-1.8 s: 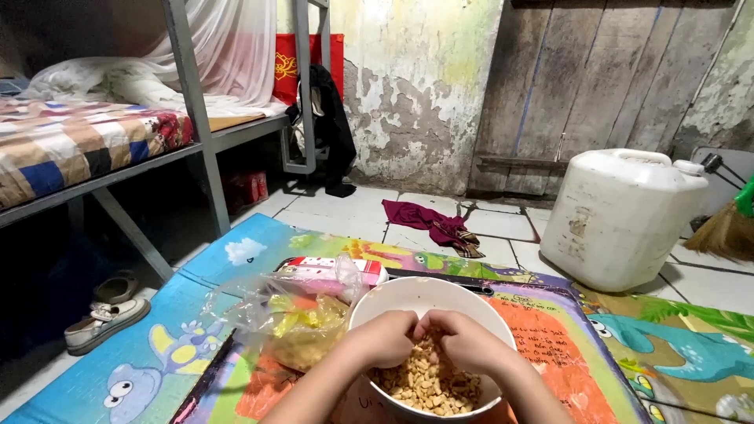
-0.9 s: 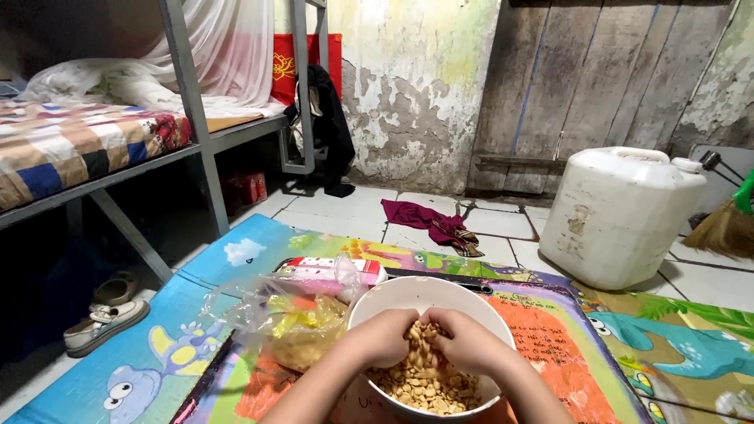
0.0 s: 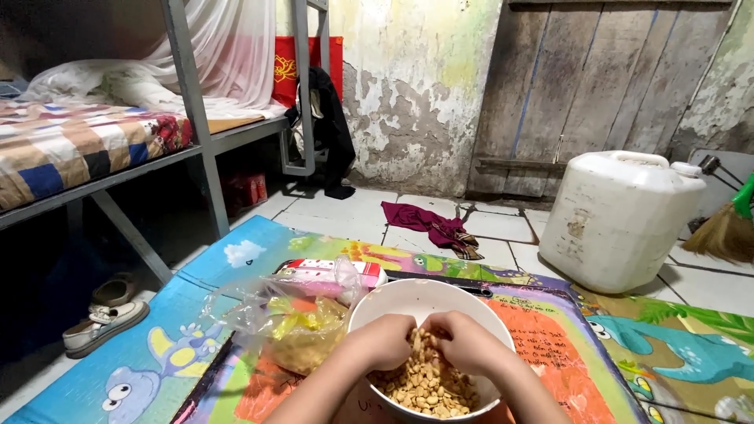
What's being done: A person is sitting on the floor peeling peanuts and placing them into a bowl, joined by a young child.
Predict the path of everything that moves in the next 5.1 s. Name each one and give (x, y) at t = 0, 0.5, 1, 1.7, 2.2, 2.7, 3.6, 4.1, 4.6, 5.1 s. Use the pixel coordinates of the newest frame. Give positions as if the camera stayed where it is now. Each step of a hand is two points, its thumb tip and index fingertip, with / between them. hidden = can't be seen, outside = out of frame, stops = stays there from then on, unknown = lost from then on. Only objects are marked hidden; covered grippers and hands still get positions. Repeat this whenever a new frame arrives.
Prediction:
left hand: (396, 345)/(409, 338) (421, 417)/(424, 348) (400, 346)/(412, 342) (396, 364)/(407, 361) (410, 410)/(410, 353) (394, 351)/(413, 339) (393, 353)/(410, 346) (389, 370)/(412, 353) (397, 348)/(409, 350) (403, 368)/(409, 357)
right hand: (441, 342)/(425, 342) (428, 399)/(416, 358) (446, 346)/(424, 343) (442, 371)/(426, 360) (433, 410)/(421, 367) (452, 346)/(423, 344) (450, 348)/(417, 348) (454, 371)/(426, 363) (431, 337)/(426, 352) (433, 368)/(428, 365)

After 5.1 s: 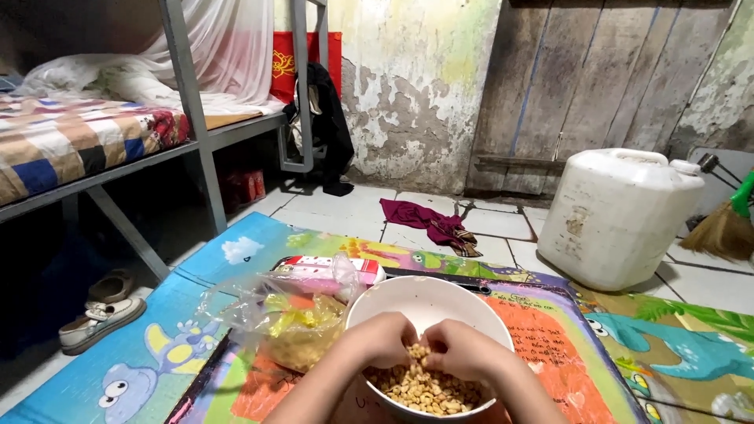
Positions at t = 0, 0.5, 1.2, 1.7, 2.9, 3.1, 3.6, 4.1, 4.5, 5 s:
left hand: (403, 366)/(409, 354) (423, 351)/(409, 349) (429, 358)/(418, 322) (416, 398)/(419, 362) (389, 339)/(413, 325) (386, 343)/(413, 323) (383, 375)/(409, 355) (398, 353)/(410, 350) (412, 390)/(426, 338) (392, 365)/(411, 354)
right hand: (433, 366)/(428, 363) (433, 331)/(429, 350) (426, 372)/(414, 350) (428, 353)/(420, 354) (448, 359)/(420, 338) (444, 379)/(417, 367) (463, 379)/(423, 360) (436, 363)/(425, 354) (435, 400)/(421, 355) (443, 367)/(428, 355)

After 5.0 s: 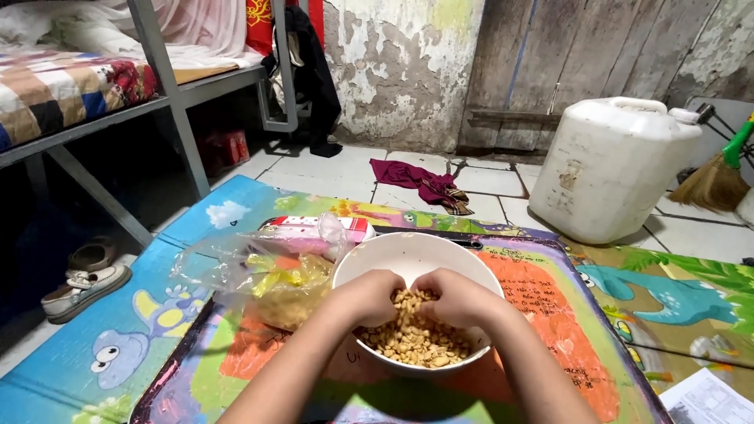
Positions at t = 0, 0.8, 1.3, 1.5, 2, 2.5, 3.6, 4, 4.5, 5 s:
left hand: (378, 311)/(398, 302) (372, 316)/(394, 312) (406, 366)/(409, 292) (398, 349)/(397, 315) (382, 295)/(400, 295) (401, 363)/(401, 302) (396, 347)/(398, 307) (404, 319)/(397, 309) (403, 275)/(395, 288) (408, 360)/(403, 303)
right hand: (429, 312)/(414, 301) (433, 315)/(417, 313) (424, 345)/(412, 302) (428, 344)/(413, 316) (438, 299)/(406, 304) (418, 339)/(410, 305) (417, 326)/(415, 311) (423, 319)/(422, 323) (411, 281)/(413, 296) (415, 344)/(412, 304)

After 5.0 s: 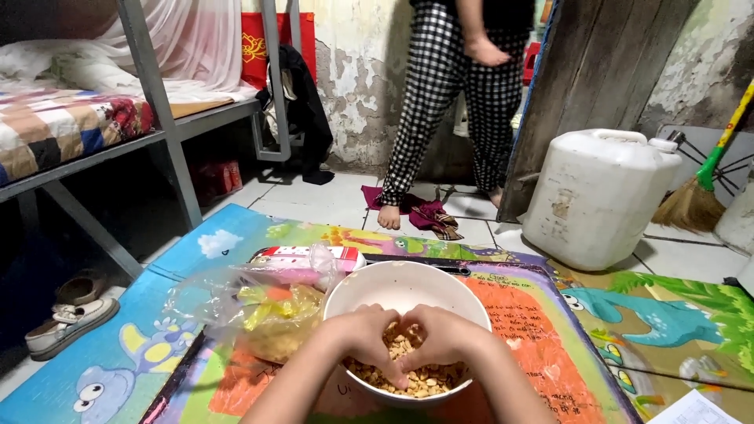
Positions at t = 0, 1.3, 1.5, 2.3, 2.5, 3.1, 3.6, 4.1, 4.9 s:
left hand: (399, 391)/(395, 333) (377, 358)/(388, 339) (383, 331)/(392, 320) (350, 370)/(392, 322) (360, 365)/(401, 335) (374, 325)/(395, 328) (384, 391)/(379, 353) (374, 331)/(388, 328) (373, 355)/(389, 338)
right hand: (406, 375)/(403, 334) (412, 356)/(397, 335) (414, 333)/(403, 318) (461, 380)/(427, 324) (441, 378)/(407, 336) (443, 330)/(413, 333) (437, 393)/(401, 336) (424, 336)/(401, 330) (428, 347)/(405, 337)

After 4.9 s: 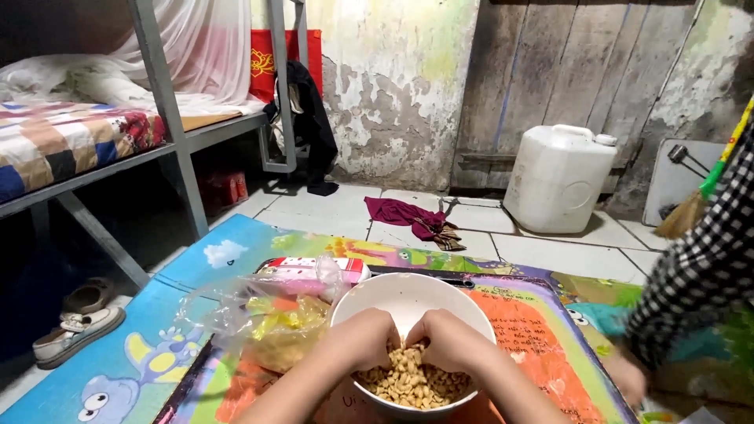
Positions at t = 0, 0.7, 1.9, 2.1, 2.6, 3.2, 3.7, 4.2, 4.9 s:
left hand: (378, 367)/(393, 350) (383, 377)/(396, 352) (387, 340)/(400, 331) (392, 350)/(400, 315) (374, 360)/(396, 349) (369, 367)/(393, 350) (414, 365)/(398, 327) (383, 373)/(396, 346) (368, 371)/(393, 349)
right hand: (433, 360)/(409, 349) (436, 366)/(411, 354) (428, 337)/(405, 326) (414, 331)/(406, 325) (422, 381)/(418, 365) (446, 369)/(408, 346) (407, 363)/(405, 325) (430, 365)/(410, 352) (444, 371)/(408, 353)

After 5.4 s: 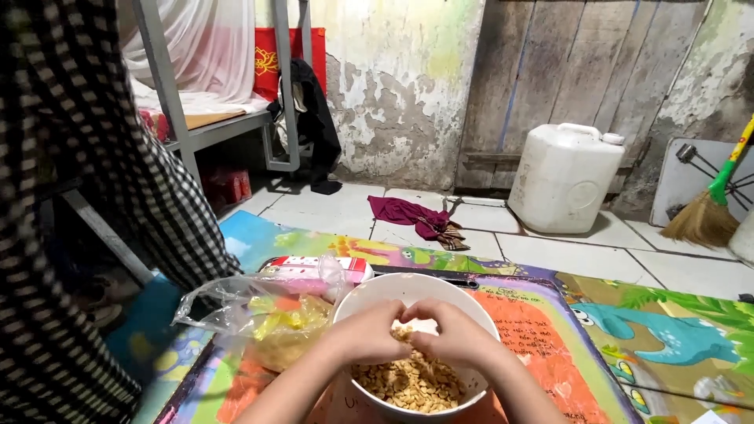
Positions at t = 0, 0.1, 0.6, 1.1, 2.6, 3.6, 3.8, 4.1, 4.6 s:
left hand: (403, 350)/(400, 326) (421, 390)/(405, 326) (379, 363)/(396, 346) (378, 343)/(398, 329) (400, 405)/(399, 351) (402, 363)/(412, 328) (403, 405)/(401, 340) (380, 371)/(395, 352) (408, 354)/(398, 325)
right hand: (417, 340)/(406, 322) (407, 360)/(409, 334) (428, 356)/(412, 344) (433, 346)/(406, 324) (429, 382)/(411, 361) (420, 367)/(408, 355) (436, 340)/(409, 340) (419, 374)/(409, 339) (419, 347)/(411, 330)

